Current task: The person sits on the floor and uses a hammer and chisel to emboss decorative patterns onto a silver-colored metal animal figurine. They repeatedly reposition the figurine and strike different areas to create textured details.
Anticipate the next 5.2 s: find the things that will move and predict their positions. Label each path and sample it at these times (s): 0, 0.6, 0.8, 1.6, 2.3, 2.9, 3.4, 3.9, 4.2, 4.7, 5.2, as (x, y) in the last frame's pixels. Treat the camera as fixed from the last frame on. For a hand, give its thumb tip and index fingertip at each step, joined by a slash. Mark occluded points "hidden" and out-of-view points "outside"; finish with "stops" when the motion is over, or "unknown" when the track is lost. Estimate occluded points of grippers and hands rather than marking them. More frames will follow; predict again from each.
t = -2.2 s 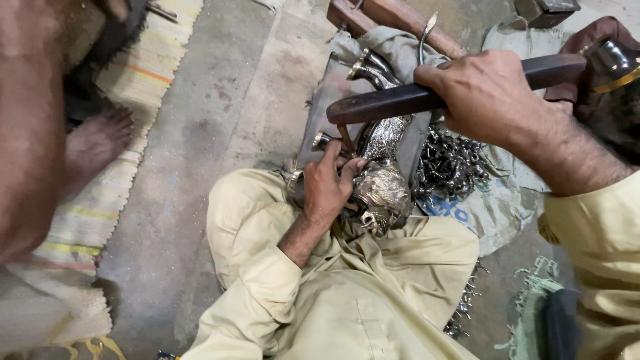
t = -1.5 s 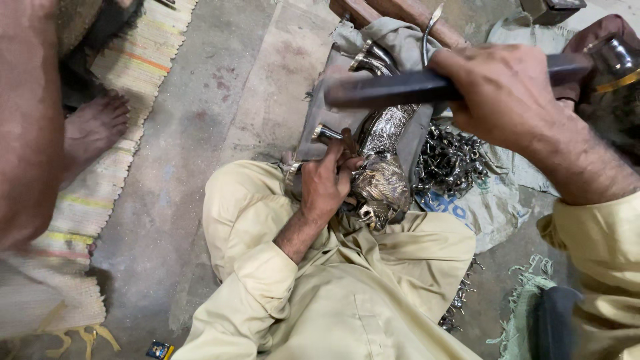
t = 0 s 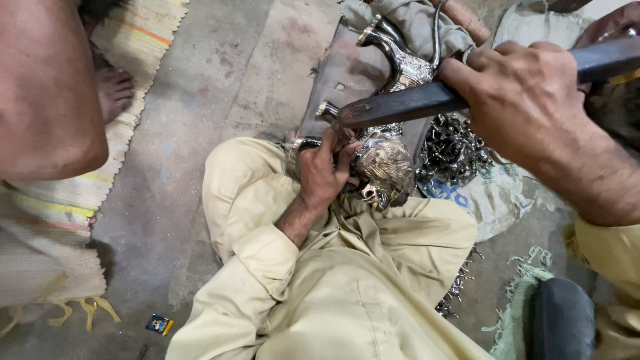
dark wooden mallet stick: (490, 85) (468, 66) (480, 89) (480, 95) (449, 97) (477, 109) (475, 135) (434, 236) (427, 230) (440, 217) (495, 118)
small metal chisel: (340, 138) (340, 144) (345, 143) (340, 151) (338, 154) (315, 151) (294, 149) (302, 125) (353, 110) (403, 124) (393, 132)
silver metal lion figurine: (392, 128) (392, 128) (392, 128) (392, 128) (392, 128) (392, 128) (392, 128) (412, 114) (417, 123) (400, 140) (400, 140)
left hand: (350, 145)/(343, 135) (349, 146)/(344, 135) (349, 145)/(341, 130) (346, 151)/(345, 140) (343, 157)/(341, 147) (344, 163)/(344, 158) (315, 153)/(308, 143) (324, 152)/(315, 127) (367, 141)/(364, 114) (399, 144)/(403, 118) (391, 147)/(396, 124)
right hand: (465, 82)/(460, 73) (465, 62)/(461, 42) (455, 77)/(444, 71) (447, 91)/(440, 77) (433, 101)/(445, 89) (449, 107)/(448, 97) (489, 141)/(486, 117) (418, 226)/(419, 231) (412, 224)/(415, 226) (431, 219)/(426, 208) (495, 140)/(502, 111)

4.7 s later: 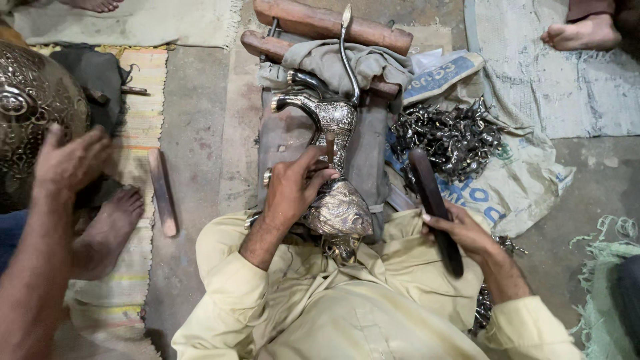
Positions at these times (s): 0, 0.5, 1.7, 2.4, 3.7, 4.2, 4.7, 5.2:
dark wooden mallet stick: (436, 212) (406, 117) (401, 114) (415, 120) (385, 125) (385, 105) (377, 104) (373, 97)
small metal chisel: (330, 155) (330, 163) (324, 160) (320, 158) (296, 151) (309, 151) (309, 156) (307, 161)
left hand: (334, 172)/(327, 150) (335, 175)/(329, 156) (326, 175)/(322, 153) (322, 175)/(319, 154) (310, 172)/(303, 158) (320, 173)/(313, 157) (323, 179)/(317, 163) (319, 180)/(316, 164)
right hand: (425, 217)/(421, 208) (418, 134)/(408, 109) (419, 133)/(408, 114) (414, 133)/(400, 104) (385, 155)/(387, 128) (379, 120)/(363, 95) (382, 120)/(364, 94) (389, 120)/(373, 96)

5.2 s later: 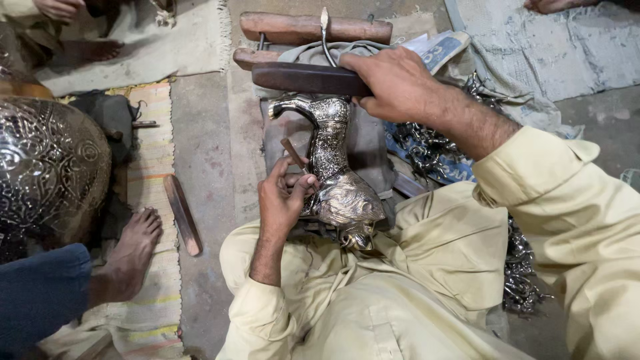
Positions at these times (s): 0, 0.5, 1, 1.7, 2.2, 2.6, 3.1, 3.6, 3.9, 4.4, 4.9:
dark wooden mallet stick: (350, 82) (350, 85) (356, 89) (368, 99) (377, 101) (368, 102) (375, 106) (351, 116) (358, 123) (402, 123) (407, 193)
small metal chisel: (296, 157) (294, 161) (293, 161) (295, 166) (301, 174) (299, 175) (303, 181) (299, 176) (306, 181) (303, 196) (253, 159)
silver metal lion figurine: (330, 156) (330, 156) (330, 156) (330, 156) (330, 156) (330, 156) (330, 156) (330, 156) (330, 156) (330, 156) (337, 142)
left hand: (311, 175)/(306, 159) (309, 176)/(304, 162) (308, 176)/(304, 163) (306, 178)/(299, 167) (306, 182)/(299, 167) (305, 184)/(298, 171) (308, 185)/(298, 172) (305, 185)/(294, 168) (311, 186)/(304, 178) (301, 194)/(295, 188) (273, 161)/(265, 152)
right hand: (371, 103)/(350, 81) (372, 102)/(348, 84) (369, 102)/(343, 80) (369, 107)/(350, 95) (367, 112)/(353, 97) (362, 110)/(344, 103) (362, 109)/(347, 106) (351, 117)/(337, 107) (355, 119)/(349, 114) (395, 133)/(386, 125) (377, 214)/(391, 178)

